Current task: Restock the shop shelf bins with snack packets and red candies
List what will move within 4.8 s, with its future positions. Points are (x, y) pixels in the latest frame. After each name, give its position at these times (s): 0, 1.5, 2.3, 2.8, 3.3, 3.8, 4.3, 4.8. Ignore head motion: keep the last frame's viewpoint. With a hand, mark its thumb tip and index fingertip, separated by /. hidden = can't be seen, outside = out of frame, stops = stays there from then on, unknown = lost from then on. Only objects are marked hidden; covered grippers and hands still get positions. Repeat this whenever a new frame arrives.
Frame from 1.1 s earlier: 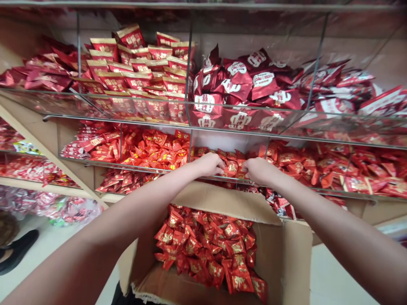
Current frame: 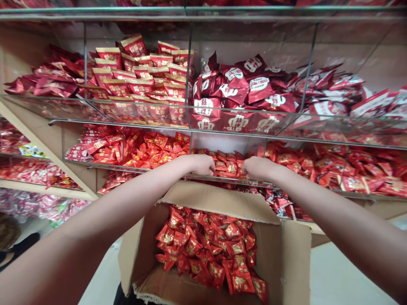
small red candy packet with gold print: hidden hidden (238, 247) (244, 225) (234, 218) (226, 228) (266, 196) (249, 166)
left hand: (213, 175)/(214, 176) (219, 176)/(221, 173) (234, 175)/(233, 178) (239, 197)/(244, 186) (231, 212)/(233, 208) (229, 226)/(229, 222) (232, 182)/(235, 179) (236, 172)/(231, 177)
right hand: (251, 174)/(248, 176) (247, 169)/(245, 171) (244, 255)/(236, 251) (252, 233)/(254, 229) (242, 218)/(240, 214) (234, 228)/(233, 230) (270, 204)/(276, 202) (255, 164)/(253, 165)

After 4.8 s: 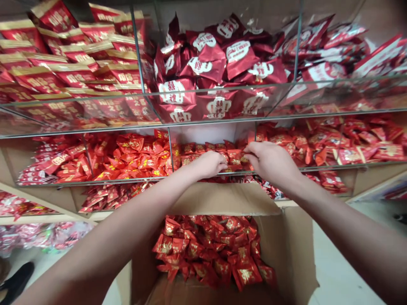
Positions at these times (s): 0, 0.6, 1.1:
small red candy packet with gold print: (240, 157) (231, 157) (225, 156)
right hand: (246, 154)/(244, 155) (241, 159)/(240, 162) (228, 161)/(234, 165)

